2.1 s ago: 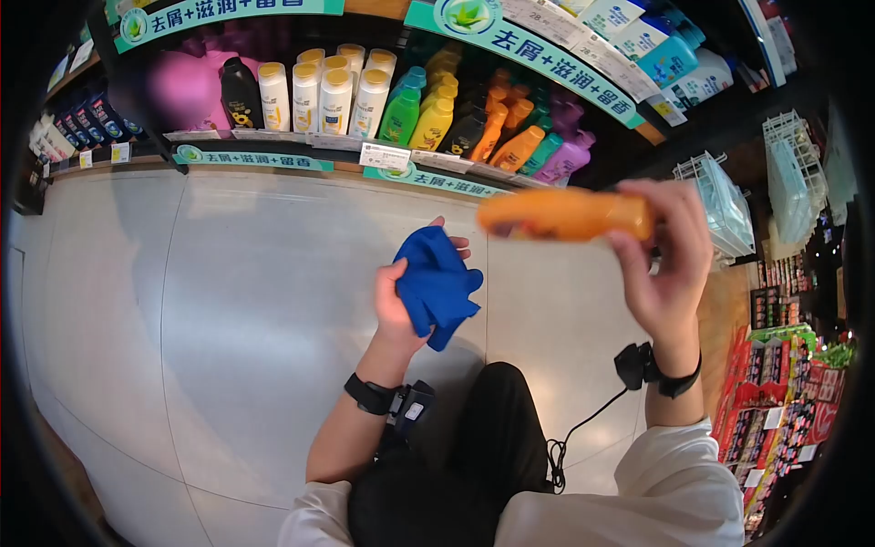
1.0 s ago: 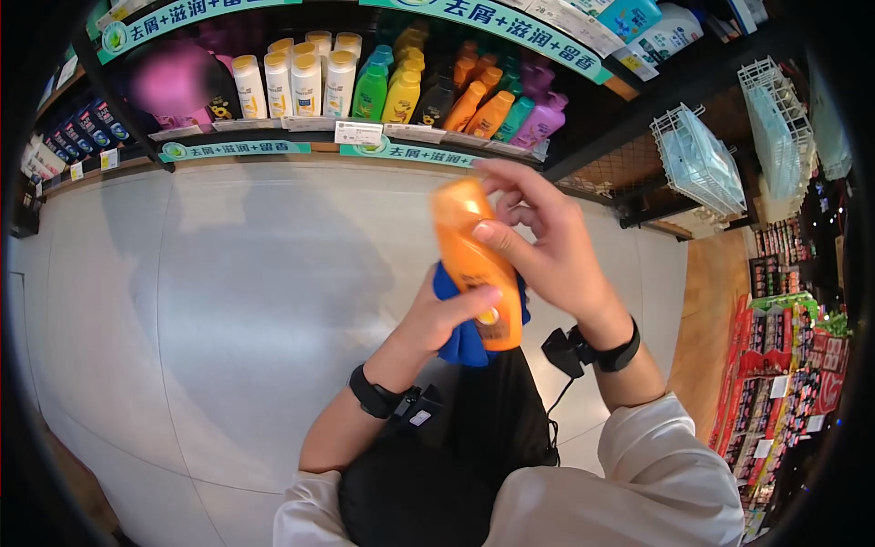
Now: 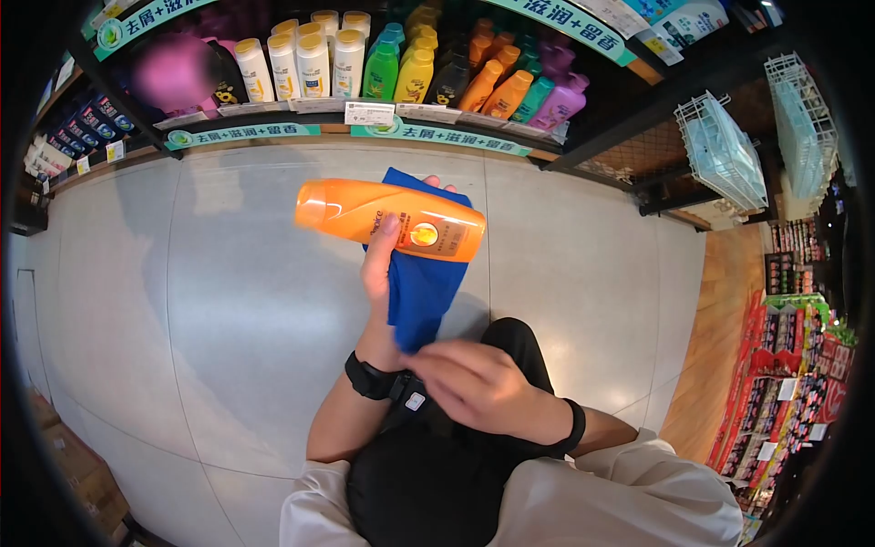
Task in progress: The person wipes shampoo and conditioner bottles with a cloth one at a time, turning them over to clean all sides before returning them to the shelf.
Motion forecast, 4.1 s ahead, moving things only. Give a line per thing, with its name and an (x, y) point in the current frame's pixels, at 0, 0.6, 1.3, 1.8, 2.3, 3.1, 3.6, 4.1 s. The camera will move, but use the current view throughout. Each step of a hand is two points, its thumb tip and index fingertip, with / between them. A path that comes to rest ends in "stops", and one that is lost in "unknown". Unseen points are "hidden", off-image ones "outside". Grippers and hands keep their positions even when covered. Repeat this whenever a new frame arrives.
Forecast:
blue cleaning cloth: (422, 284) (412, 280) (424, 254) (387, 258) (400, 268) hidden hidden (434, 261)
orange shampoo bottle: (392, 219) (434, 205) (456, 192) (416, 259) (401, 237) hidden hidden (446, 235)
left hand: (384, 211)/(422, 182) (446, 240)/(452, 211) (478, 227)/(474, 188) (367, 211)/(384, 194) (365, 221)/(400, 198) unknown
right hand: (431, 373)/(424, 350) (474, 259)/(501, 225) (489, 251)/(523, 222) (447, 303)/(478, 278) (431, 293)/(465, 257) unknown

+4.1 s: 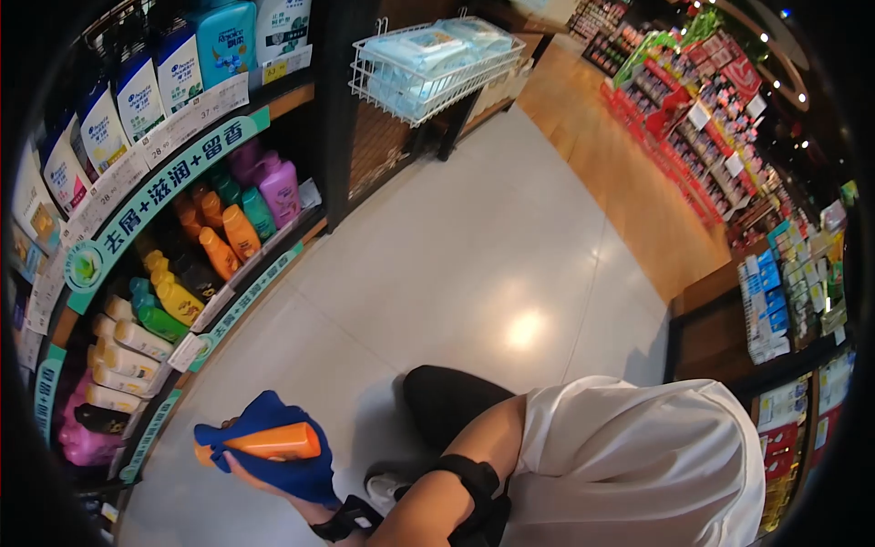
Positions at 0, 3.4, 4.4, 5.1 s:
blue cleaning cloth: (278, 465) hidden (244, 499) (250, 507)
orange shampoo bottle: (267, 443) hidden (223, 480) (224, 486)

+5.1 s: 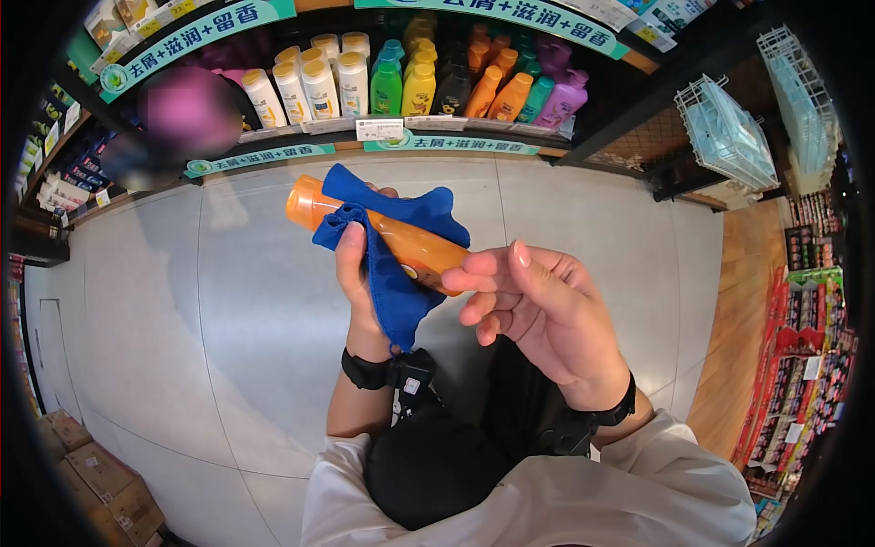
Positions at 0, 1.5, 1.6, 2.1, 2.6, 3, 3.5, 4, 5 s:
blue cleaning cloth: (392, 278) (391, 278) (394, 278) (409, 290) (385, 265) (397, 270) (387, 214) (448, 227) (429, 229)
orange shampoo bottle: (390, 238) (389, 242) (393, 243) (404, 251) (391, 249) (400, 232) (412, 230) (459, 199) (511, 68)
left hand: (337, 227)/(380, 188) (344, 229)/(375, 197) (349, 230)/(386, 197) (357, 236)/(381, 201) (347, 243)/(369, 207) (357, 221)/(405, 200) (382, 205)/(393, 190) (475, 225)/(460, 195) (445, 239)/(441, 217)
right hand: (532, 241)/(466, 263) (539, 256)/(543, 243) (514, 315)/(516, 303) outside/(447, 504) (454, 346)/(470, 335) (451, 266)/(457, 237) (463, 233)/(432, 249) (483, 235)/(494, 195) (561, 62)/(553, 85)

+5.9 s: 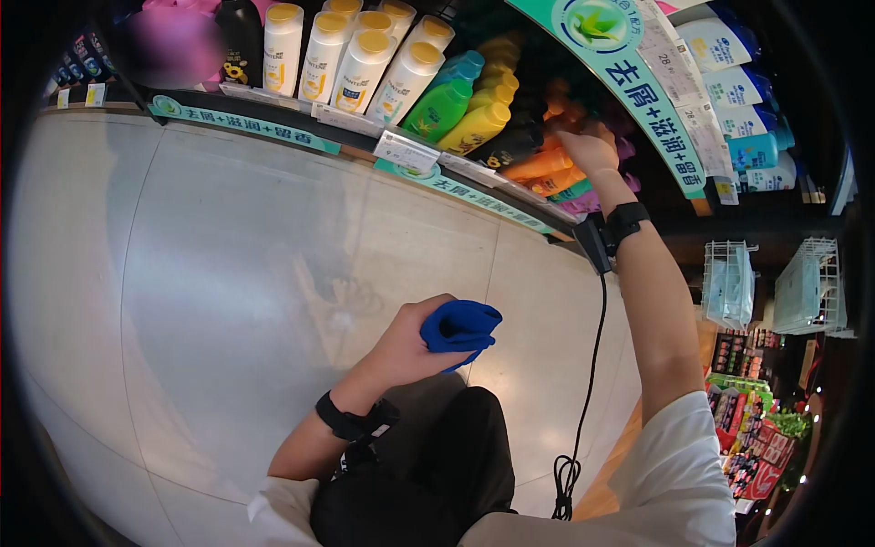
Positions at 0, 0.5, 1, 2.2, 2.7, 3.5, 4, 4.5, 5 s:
blue cleaning cloth: (461, 328) (462, 322) (456, 322) (412, 362) (447, 448) (478, 423) (458, 369) (498, 369) (538, 358)
orange shampoo bottle: hidden hidden hidden (639, 230) (601, 452) (574, 460) (569, 402) (517, 429) (545, 421)
left hand: (475, 351)/(477, 322) (474, 344)/(479, 312) (470, 341)/(473, 312) (320, 329)/(405, 312) (410, 446)/(469, 396) (459, 410)/(511, 381) (441, 326)/(478, 336) (448, 314)/(504, 321) (462, 380)/(492, 359)
right hand: (555, 126)/(575, 128) (552, 153)/(573, 148) (580, 133)/(593, 124) (641, 275)/(663, 271) (661, 491)/(674, 452) (633, 486)/(647, 438) (644, 407)/(646, 383) (559, 393)/(564, 349) (596, 394)/(596, 374)

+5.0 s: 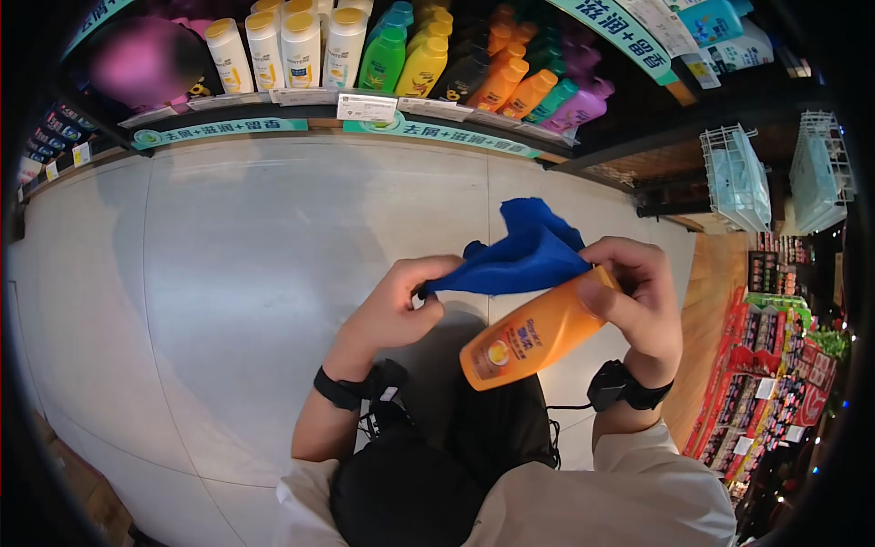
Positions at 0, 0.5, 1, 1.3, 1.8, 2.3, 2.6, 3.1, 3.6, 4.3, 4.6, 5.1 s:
blue cleaning cloth: (513, 260) (501, 343) (524, 328) (507, 295) (488, 305) (484, 366) (474, 340) (509, 336) (477, 353) (478, 370) (439, 320) (432, 373)
orange shampoo bottle: (537, 331) (555, 393) (560, 374) (557, 340) (556, 340) (560, 364) (556, 377) (565, 356) (544, 386) (529, 331) (471, 281) (491, 335)
left hand: (445, 301)/(471, 274) (516, 357)/(539, 312) (487, 400)/(548, 296) (500, 321)/(523, 299) (521, 332)/(538, 285) (532, 368)/(556, 340) (493, 330)/(508, 301) (528, 362)/(543, 319) (508, 362)/(524, 321) (475, 294)/(541, 292) (398, 264)/(491, 242) (407, 353)/(451, 301)
right hand: (582, 288)/(580, 266) (585, 332)/(564, 316) (602, 274)/(567, 275) (620, 233)/(589, 230) (625, 259)/(608, 252) (575, 285)/(569, 281) (599, 298)/(593, 293) (600, 285)/(595, 280) (575, 299)/(561, 300) (556, 262)/(550, 230) (502, 352)/(531, 303) (520, 398)/(528, 339)

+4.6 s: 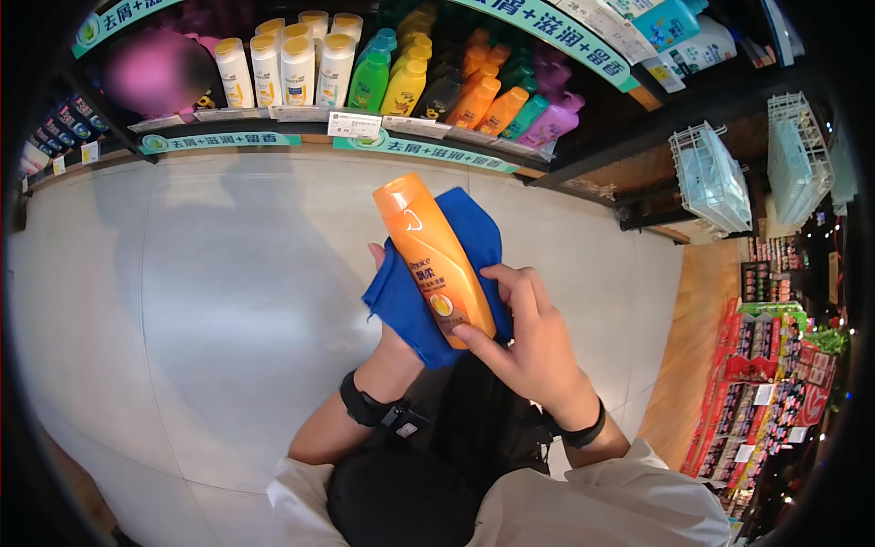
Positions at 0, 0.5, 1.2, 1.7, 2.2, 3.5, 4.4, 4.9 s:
blue cleaning cloth: (407, 301) (400, 348) (370, 327) (373, 250) (385, 266) (414, 256) (420, 283) (397, 256)
orange shampoo bottle: (435, 263) (449, 305) (411, 298) (439, 238) (416, 243) (371, 275) (521, 261) (572, 97)
left hand: (371, 249)/(454, 230) (375, 323)/(417, 281) (292, 284)/(355, 246) (355, 242)/(388, 218) (391, 237)/(412, 209) (380, 304)/(422, 268) (425, 304)/(447, 259) (298, 278)/(384, 206)
right hand: (464, 327)/(489, 282) (479, 366)/(489, 317) (451, 350)/(470, 302) (501, 270)/(458, 281) (488, 274)/(468, 268) (413, 336)/(435, 302) (604, 217)/(593, 236) (621, 125)/(605, 127)

